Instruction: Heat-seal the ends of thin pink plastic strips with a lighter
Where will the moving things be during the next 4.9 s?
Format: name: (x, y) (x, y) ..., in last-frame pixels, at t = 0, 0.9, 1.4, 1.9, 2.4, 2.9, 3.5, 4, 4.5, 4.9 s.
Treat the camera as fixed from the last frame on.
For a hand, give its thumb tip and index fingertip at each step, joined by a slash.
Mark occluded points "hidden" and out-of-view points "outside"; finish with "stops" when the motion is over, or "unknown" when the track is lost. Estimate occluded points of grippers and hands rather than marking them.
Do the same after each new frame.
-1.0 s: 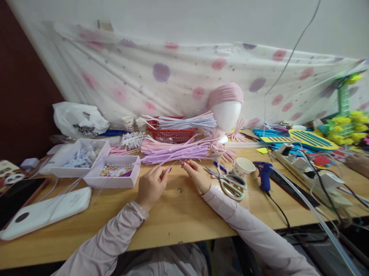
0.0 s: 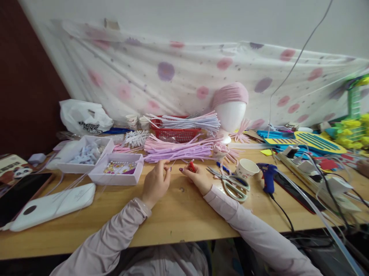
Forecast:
red lighter: (191, 166) (191, 169) (191, 168) (188, 164) (184, 165) (185, 166) (183, 166) (182, 167) (182, 168) (180, 170)
thin pink plastic strip: (171, 163) (171, 163) (172, 164) (174, 164) (174, 166) (175, 167) (176, 168) (176, 169) stops
left hand: (168, 169)/(169, 163) (167, 167)/(165, 173) (169, 169)/(172, 172) (171, 170)/(170, 181) (172, 171)/(170, 182) (171, 172)/(171, 176) stops
right hand: (180, 169)/(187, 172) (190, 160)/(186, 172) (190, 160)/(186, 171) (188, 162)/(183, 169) (185, 165)/(181, 172) (185, 165)/(181, 172) (186, 164)/(181, 171) (184, 165)/(179, 173) (183, 166)/(179, 174) (181, 168)/(177, 176)

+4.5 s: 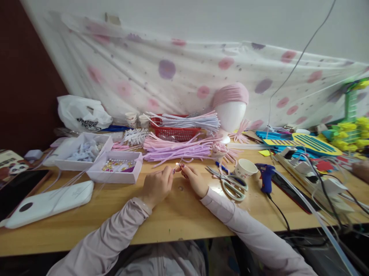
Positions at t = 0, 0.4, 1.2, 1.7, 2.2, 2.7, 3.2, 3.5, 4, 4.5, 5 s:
red lighter: (182, 167) (180, 169) (194, 164) (187, 173) (192, 172) (205, 183) (222, 214) (226, 218) (231, 208) (222, 160) (208, 152)
thin pink plastic strip: (175, 169) (175, 170) (173, 171) (175, 173) (179, 175) (176, 176) (190, 162) (190, 159) (181, 147) (154, 138) (157, 146)
left hand: (171, 171)/(169, 175) (171, 173)/(169, 176) (170, 173)/(168, 176) (172, 174)/(171, 176) (171, 180)/(177, 173) (185, 180)/(180, 169) (192, 161)/(192, 164) (192, 157)/(195, 157) (184, 147)/(183, 148) (158, 140)/(162, 142) (158, 149)/(159, 147)
right hand: (182, 165)/(178, 173) (180, 167)/(176, 175) (193, 155)/(188, 167) (175, 170)/(183, 179) (179, 173)/(187, 180) (190, 180)/(194, 188) (207, 220)/(218, 226) (210, 223)/(221, 230) (218, 209)/(223, 217) (209, 162)/(215, 169) (198, 155)/(207, 158)

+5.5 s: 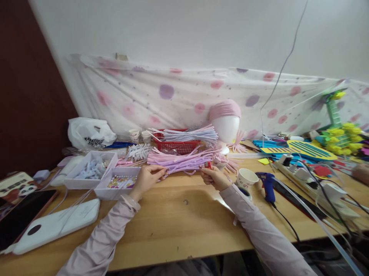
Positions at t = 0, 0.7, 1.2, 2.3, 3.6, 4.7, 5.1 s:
red lighter: (210, 166) (208, 167) (205, 173) (203, 173) (202, 173) (211, 172) (204, 175)
right hand: (199, 168)/(205, 174) (204, 162)/(210, 172) (202, 166)/(203, 177) (202, 167)/(201, 175) (201, 168)/(201, 177) (211, 165)/(208, 175) (203, 169)/(202, 178)

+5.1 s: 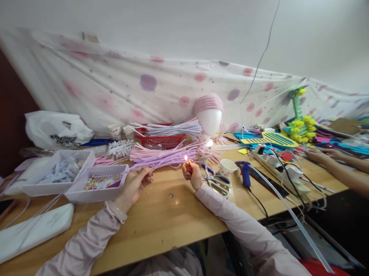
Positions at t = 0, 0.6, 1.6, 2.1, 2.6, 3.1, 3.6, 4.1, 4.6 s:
red lighter: (188, 167) (195, 163) (206, 158) (205, 159) (203, 159) (202, 160) (200, 161) (198, 162) (197, 162)
thin pink plastic strip: (155, 167) (151, 164) (155, 172) (155, 172) (154, 170) (111, 161) (95, 171) hidden hidden
left hand: (153, 168)/(150, 170) (149, 165)/(148, 165) (156, 172)/(152, 175) (156, 173)/(152, 176) (155, 170)/(151, 173) (102, 169)/(108, 163) (89, 175)/(103, 171) (77, 176)/(76, 181) (77, 175)/(75, 180)
right hand: (187, 161)/(186, 171) (195, 158)/(193, 166) (208, 151)/(203, 159) (207, 150)/(202, 159) (205, 150)/(201, 160) (202, 152)/(198, 161) (200, 154)/(197, 161) (197, 156)/(196, 162) (196, 158)/(195, 162)

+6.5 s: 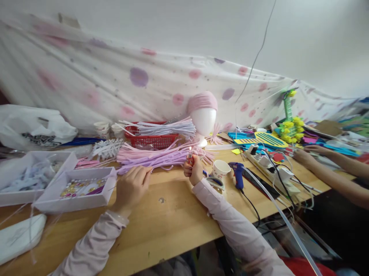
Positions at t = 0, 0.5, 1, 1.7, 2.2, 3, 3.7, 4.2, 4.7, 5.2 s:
red lighter: (191, 160) (193, 159) (193, 159) (190, 161) (183, 165) (177, 170) (192, 160) (197, 159) stops
thin pink plastic strip: (153, 169) (152, 168) (152, 169) (153, 169) (155, 170) (158, 170) (158, 170) (158, 170) (159, 170) (161, 172)
left hand: (149, 172)/(151, 171) (147, 172)/(151, 171) (149, 172)/(151, 172) (149, 172)/(152, 172) (151, 173)/(154, 172) (152, 175)/(156, 174) (152, 175)/(155, 174) (153, 174)/(155, 174) (153, 175)/(156, 174) (155, 176)/(158, 175)
right hand: (191, 155)/(190, 161) (194, 153)/(191, 159) (194, 154)/(192, 160) (190, 154)/(189, 162) (182, 158)/(182, 167) (177, 161)/(176, 170) (192, 154)/(190, 161) (199, 151)/(195, 159) (201, 150)/(198, 158) (199, 151)/(195, 159)

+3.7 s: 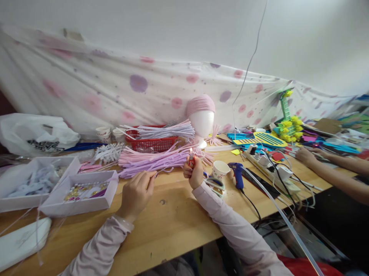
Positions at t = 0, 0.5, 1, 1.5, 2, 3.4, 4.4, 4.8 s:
red lighter: (191, 162) (197, 160) (199, 159) (197, 160) (190, 164) (169, 179) (178, 172) (180, 169)
left hand: (153, 176)/(156, 176) (153, 176)/(156, 176) (154, 176)/(157, 176) (156, 178)/(158, 177) (155, 177)/(157, 176) (155, 177)/(158, 176) (159, 179)/(162, 184) (157, 176)/(159, 180)
right hand: (192, 156)/(189, 162) (198, 152)/(194, 160) (200, 151)/(197, 159) (198, 152)/(195, 160) (191, 156)/(189, 165) (161, 183)/(165, 181) (165, 173)/(167, 174) (179, 159)/(176, 167)

